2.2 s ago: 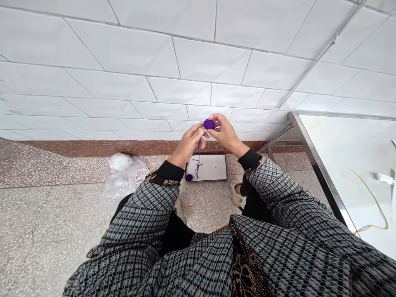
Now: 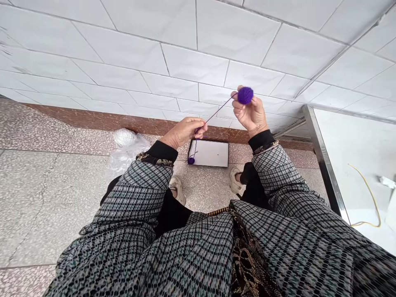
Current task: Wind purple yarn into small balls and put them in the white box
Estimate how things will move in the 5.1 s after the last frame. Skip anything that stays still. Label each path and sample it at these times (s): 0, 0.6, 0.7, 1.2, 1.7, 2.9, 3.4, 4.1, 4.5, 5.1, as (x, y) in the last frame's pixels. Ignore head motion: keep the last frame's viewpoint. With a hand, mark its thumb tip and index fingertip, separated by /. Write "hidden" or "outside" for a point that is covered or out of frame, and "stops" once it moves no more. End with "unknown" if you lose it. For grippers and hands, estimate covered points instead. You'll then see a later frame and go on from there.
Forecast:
larger purple yarn ball: (246, 96) (230, 109) (228, 124) (236, 102) (215, 142) (232, 95) (229, 110) (228, 98) (213, 132) (218, 116)
left hand: (207, 128)/(205, 132) (206, 146)/(201, 147) (199, 137)/(194, 139) (190, 126)/(189, 129) (200, 130)/(196, 133) (206, 136)/(205, 139) (203, 133)/(199, 138) (210, 139)/(206, 143) (207, 138)/(205, 142) (213, 140)/(211, 144)
right hand: (246, 92)/(234, 95) (228, 114)/(230, 107) (229, 128)/(226, 123) (236, 104)/(230, 103) (218, 144)/(212, 135) (229, 96)/(232, 95) (228, 115)/(222, 108) (228, 96)/(231, 98) (213, 134)/(212, 125) (217, 119)/(220, 113)

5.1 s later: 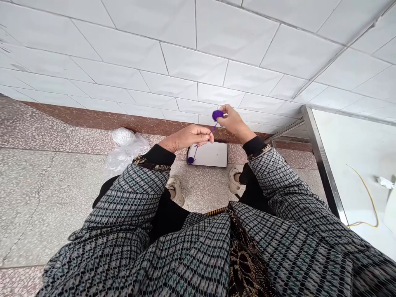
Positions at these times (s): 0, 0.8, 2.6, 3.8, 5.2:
larger purple yarn ball: (218, 116) (209, 138) (233, 107) (213, 115) (222, 126)
left hand: (212, 139)/(210, 143) (206, 134)/(201, 140) (197, 135)/(202, 132) (207, 137)/(205, 141) (204, 135)/(203, 140)
right hand: (216, 119)/(220, 113) (210, 141)/(208, 130) (234, 108)/(227, 103) (209, 121)/(213, 115) (217, 134)/(215, 122)

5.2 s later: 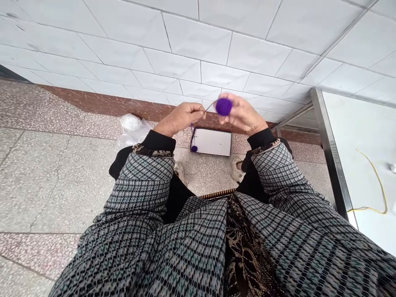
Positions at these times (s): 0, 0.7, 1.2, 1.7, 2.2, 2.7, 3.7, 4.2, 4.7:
larger purple yarn ball: (223, 106) (240, 97) (223, 114) (231, 87) (270, 75) (232, 120) (218, 136) (214, 134) (212, 134)
right hand: (218, 114)/(217, 103) (239, 99)/(228, 91) (223, 117)/(222, 111) (227, 79)/(227, 88) (266, 75)/(265, 78) (233, 124)/(231, 117) (219, 141)/(214, 131) (214, 140)/(212, 130) (207, 134)/(208, 123)

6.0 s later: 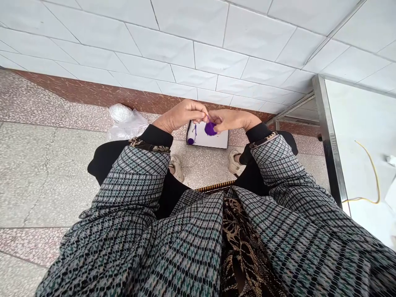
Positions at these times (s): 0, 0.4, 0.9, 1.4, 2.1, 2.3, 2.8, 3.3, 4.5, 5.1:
larger purple yarn ball: (211, 129) (249, 69) (260, 63) (218, 135) (238, 90) (250, 67) (244, 83) (225, 136) (216, 100) (240, 71)
left hand: (205, 120)/(204, 124) (206, 110)/(204, 115) (204, 126)/(197, 130) (196, 100)/(187, 109) (203, 110)/(197, 116) (205, 109)/(204, 113) (205, 119)/(198, 121) (166, 74)/(159, 88) (200, 109)/(200, 111) (205, 117)/(203, 121)
right hand: (207, 134)/(207, 121) (250, 66)/(236, 68) (258, 59)/(258, 68) (224, 137)/(217, 134) (236, 96)/(228, 86) (246, 60)/(242, 69) (239, 86)/(242, 83) (228, 142)/(220, 137) (213, 107)/(214, 96) (228, 77)/(231, 76)

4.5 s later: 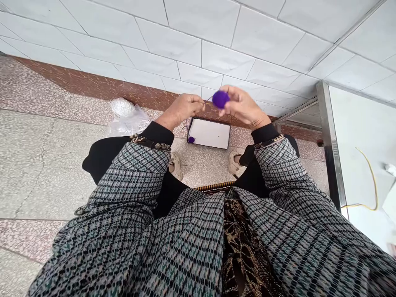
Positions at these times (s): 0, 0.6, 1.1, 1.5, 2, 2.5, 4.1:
larger purple yarn ball: (220, 100) (247, 72) (245, 74) (217, 127) (251, 97) hidden (234, 109)
left hand: (204, 108)/(203, 110) (208, 116)/(206, 120) (207, 114)/(204, 117) (211, 122)/(209, 126) (207, 101)/(201, 106) (214, 115)/(213, 122) (206, 106)/(207, 105)
right hand: (217, 107)/(218, 95) (235, 77)/(237, 77) (237, 82)/(235, 80) (219, 130)/(216, 121) (255, 103)/(242, 91) unknown

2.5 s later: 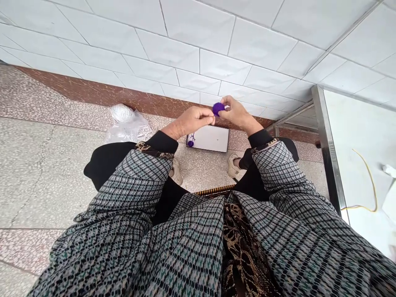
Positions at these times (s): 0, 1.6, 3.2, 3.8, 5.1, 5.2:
larger purple yarn ball: hidden (232, 113) (236, 100) (235, 102) (216, 119) (235, 87)
left hand: (213, 120)/(212, 127) (205, 111)/(205, 111) (189, 109)/(189, 114) (204, 115)/(197, 121) (202, 117)/(201, 122) (204, 117)/(202, 122)

